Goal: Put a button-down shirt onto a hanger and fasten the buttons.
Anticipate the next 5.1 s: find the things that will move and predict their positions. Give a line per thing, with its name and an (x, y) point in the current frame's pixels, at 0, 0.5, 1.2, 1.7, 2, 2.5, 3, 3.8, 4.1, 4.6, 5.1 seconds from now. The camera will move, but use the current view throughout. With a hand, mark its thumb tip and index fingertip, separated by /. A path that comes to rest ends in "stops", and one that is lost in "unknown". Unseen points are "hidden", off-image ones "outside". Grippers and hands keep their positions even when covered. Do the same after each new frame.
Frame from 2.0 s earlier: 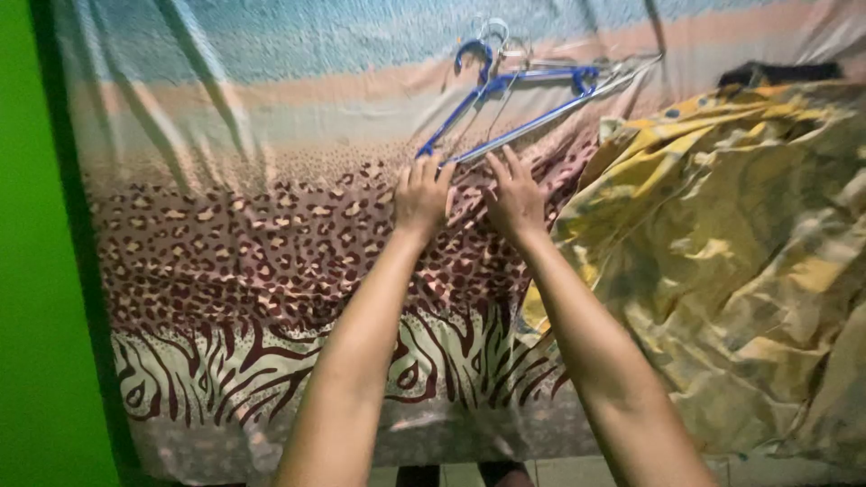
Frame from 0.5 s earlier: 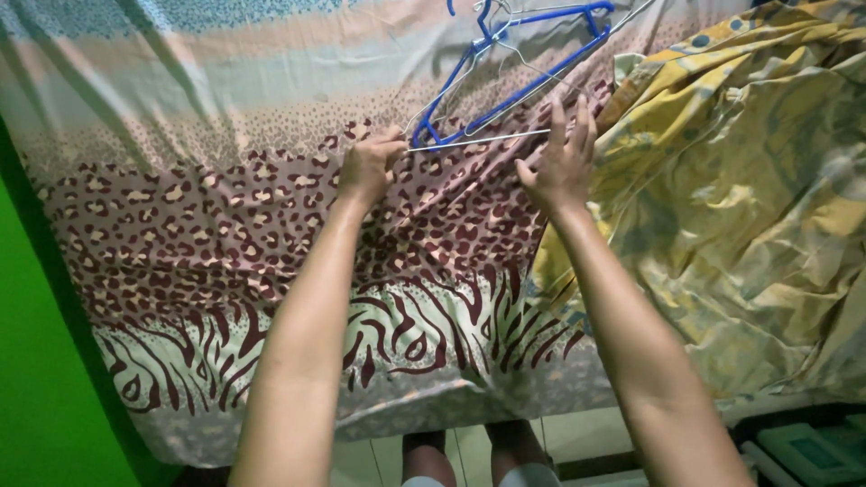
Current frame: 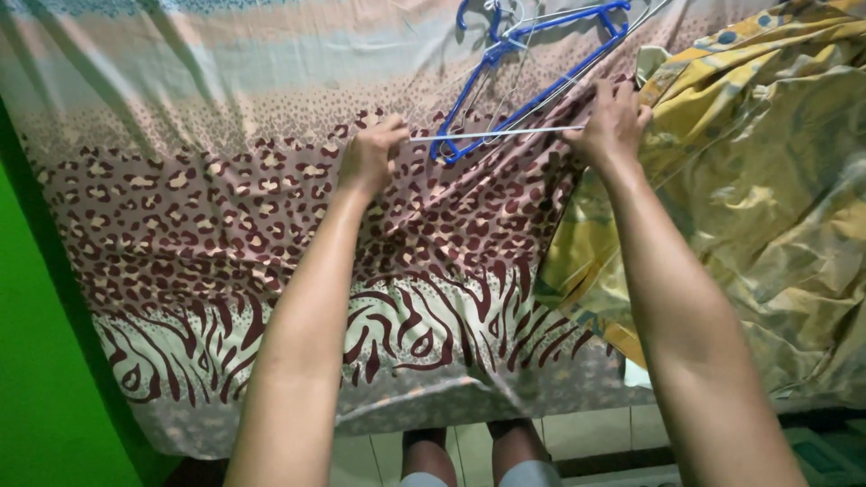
silver wire hanger: (501, 87) (510, 62) (405, 153) (388, 225) (388, 217) (406, 232) (420, 258) (451, 214) stops
bunch of blue plastic and wire hangers: (528, 70) (528, 70) (528, 70) (475, 158) (467, 144) (627, 30) stops
yellow patterned button-down shirt: (737, 203) (737, 203) (737, 203) (737, 203) (737, 203) (737, 203) (737, 203) (737, 203) (737, 203) (704, 223) (720, 248)
left hand: (389, 138)/(408, 139) (386, 106)/(404, 107) (371, 201)/(357, 176) (347, 260)/(334, 231) (361, 260)/(339, 234) (380, 267)/(353, 233) (388, 288)/(381, 261) (642, 178)/(637, 148) (764, 100)/(775, 65) (784, 55)/(797, 8) (853, 105)/(859, 105)
right hand: (560, 136)/(596, 87) (567, 91)/(595, 45) (481, 176)/(481, 125) (507, 187)/(447, 152) (482, 154)/(435, 127) (447, 228)/(454, 211) (451, 257)/(456, 231) (749, 162)/(784, 140) outside outside outside

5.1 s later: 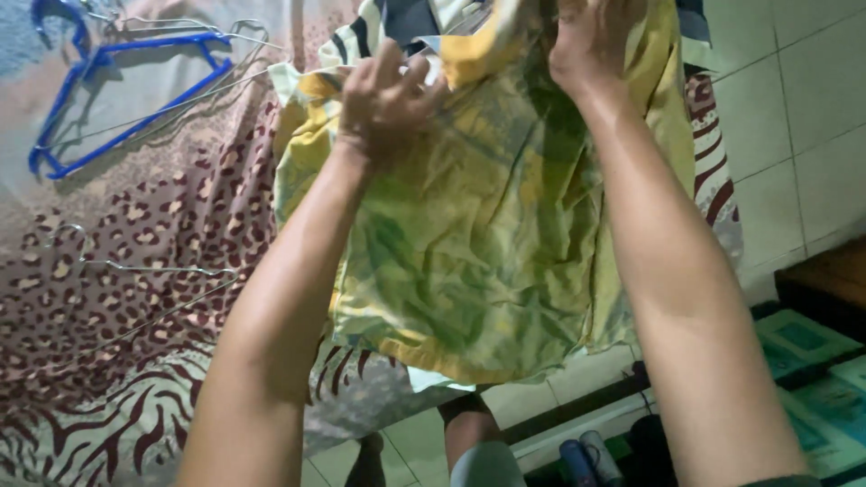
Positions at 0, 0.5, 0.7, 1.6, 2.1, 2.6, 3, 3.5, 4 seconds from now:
yellow patterned button-down shirt: (480, 203) (503, 212) (510, 217) (505, 208) (498, 223) (494, 226) (488, 220) (491, 212) (510, 226)
white shirt with plaid collar: (436, 379) (493, 71) (504, 71) (550, 47) (538, 71) (518, 80) (527, 53) outside outside
left hand: (432, 79)/(437, 78) (416, 134)/(426, 112) (422, 140)/(427, 111) (403, 108)/(424, 77) (406, 117)/(463, 101) (433, 168)/(432, 117) outside (449, 87)/(463, 66) (396, 81)/(408, 48)
right hand: (571, 26)/outside (582, 38)/(584, 56) (589, 57)/(585, 53) (623, 81)/(601, 58) (536, 131)/(523, 95) (515, 142)/(515, 123) (516, 136)/(513, 127) (508, 107)/(526, 36) (739, 21)/outside

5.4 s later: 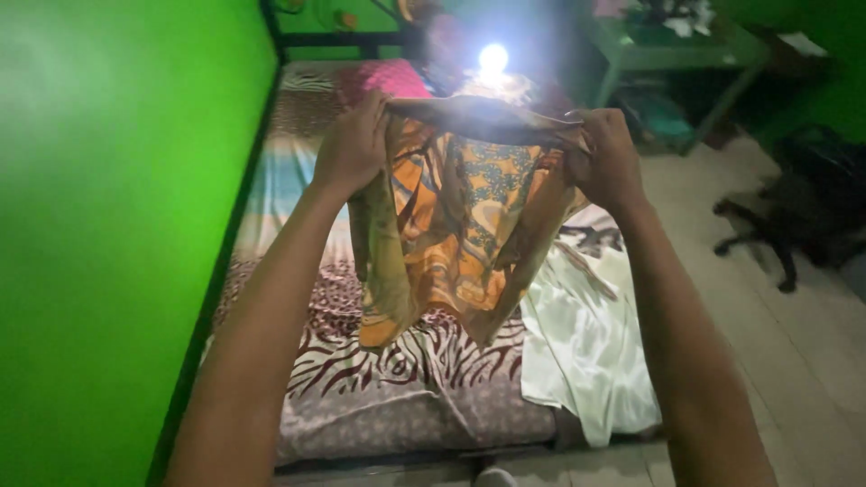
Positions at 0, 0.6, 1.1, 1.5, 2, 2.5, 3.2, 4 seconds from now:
silver wire hanger: (403, 245) (403, 245) (403, 245) (403, 245) (403, 245) (403, 245) (378, 259) (349, 276)
yellow patterned button-down shirt: (467, 216) (337, 217) (294, 224) (289, 237) (283, 243) (307, 248) (280, 299) (289, 314)
left hand: (386, 113)/(386, 97) (239, 162)/(222, 137) (162, 186)/(161, 182) (151, 218)/(144, 222) (145, 225)/(131, 222) (157, 238)/(151, 229) (210, 280)/(198, 267) (278, 291)/(273, 291)
right hand: (568, 147)/(572, 121) (433, 122)/(423, 105) (378, 156)/(376, 152) (346, 153)/(349, 141) (349, 142)/(348, 134) (376, 147)/(376, 141) (336, 234)/(341, 236) (343, 289)/(340, 275)

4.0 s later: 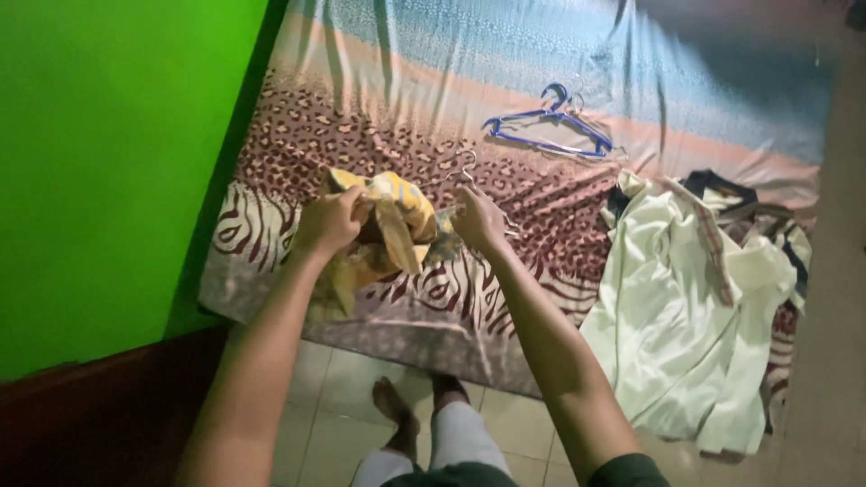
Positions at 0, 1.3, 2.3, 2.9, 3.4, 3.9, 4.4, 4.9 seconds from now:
silver wire hanger: (463, 196) (474, 161) (414, 198) hidden (67, 76) outside outside outside
yellow patterned button-down shirt: (379, 237) (388, 202) (219, 169) (205, 177) (210, 134) (178, 146) (162, 128) (140, 201)
left hand: (371, 201)/(363, 195) (360, 183)/(370, 165) outside outside outside outside outside outside
right hand: (450, 210)/(450, 187) (479, 203)/(501, 188) (492, 108)/(547, 4) (474, 56)/outside (384, 53)/outside (347, 33)/outside (332, 30)/outside (320, 30)/outside

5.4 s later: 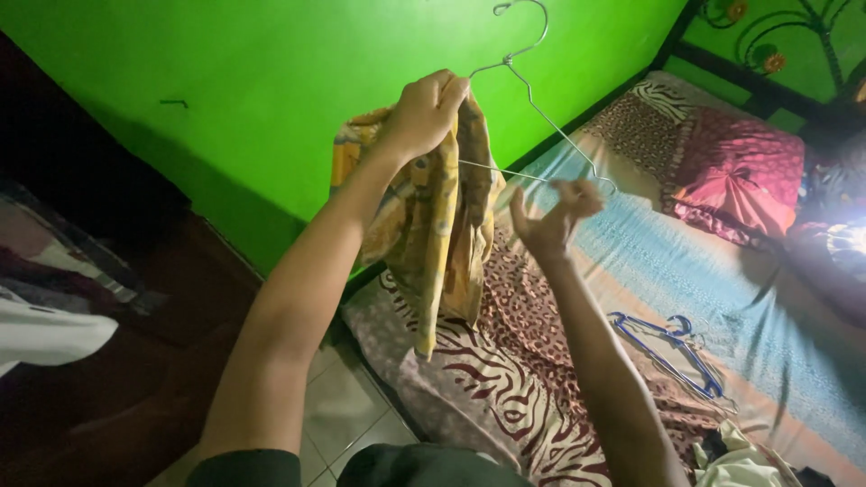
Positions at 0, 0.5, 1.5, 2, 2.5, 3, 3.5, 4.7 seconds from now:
silver wire hanger: (503, 122) (511, 121) (497, 159) (519, 156) (490, 130) (511, 146) (545, 152) (564, 163)
yellow patterned button-down shirt: (430, 210) (431, 212) (477, 218) (483, 237) (499, 208) (494, 217) (507, 229) (521, 224)
left hand: (465, 81)/(458, 106) (470, 78)/(463, 105) (474, 126)/(465, 124) (509, 135)/(506, 133) (457, 109)/(465, 112) (480, 121)/(490, 124) (452, 113)/(463, 112) (516, 152)/(508, 144)
right hand: (520, 186)/(551, 173) (489, 217)/(493, 203) (576, 166)/(578, 170) (512, 166)/(526, 161) (522, 200)/(528, 187) (565, 169)/(570, 156) (586, 161)/(605, 131) (606, 167)/(607, 158)

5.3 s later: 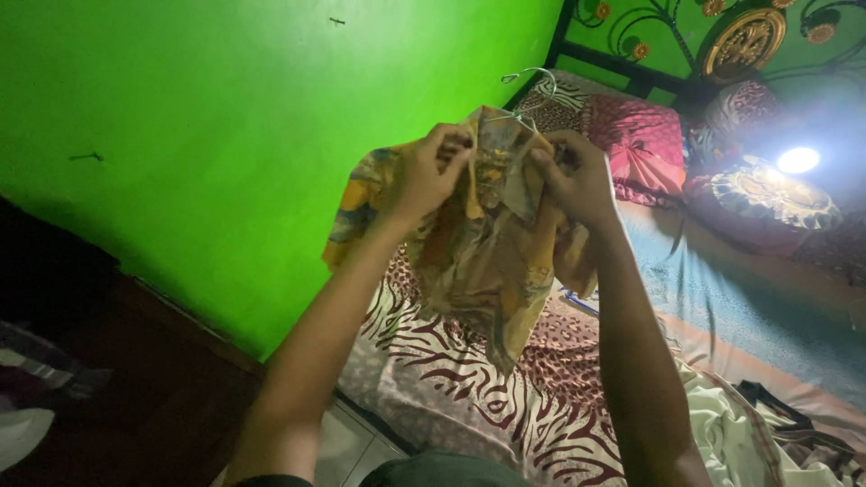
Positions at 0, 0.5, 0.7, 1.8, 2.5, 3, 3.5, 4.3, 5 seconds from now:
silver wire hanger: (503, 152) (501, 163) (499, 158) (499, 233) (496, 296) (523, 323) (554, 336) (559, 280) (530, 301)
yellow patterned button-down shirt: (476, 230) (478, 241) (468, 228) (462, 286) (464, 331) (491, 358) (512, 392) (518, 330) (500, 345)
left hand: (468, 149)/(462, 137) (475, 163)/(460, 148) (478, 150)/(459, 148) (476, 216)/(464, 209) (467, 276)/(468, 266) (487, 303)/(492, 293) (515, 319)/(521, 311) (535, 265)/(528, 262) (503, 288)/(499, 293)
right hand: (534, 155)/(538, 144) (527, 166)/(532, 153) (526, 170)/(534, 153) (528, 253)/(539, 243) (529, 310)/(540, 297) (551, 342)/(563, 330) (577, 357)/(590, 349) (581, 295)/(587, 285) (547, 309)/(550, 306)

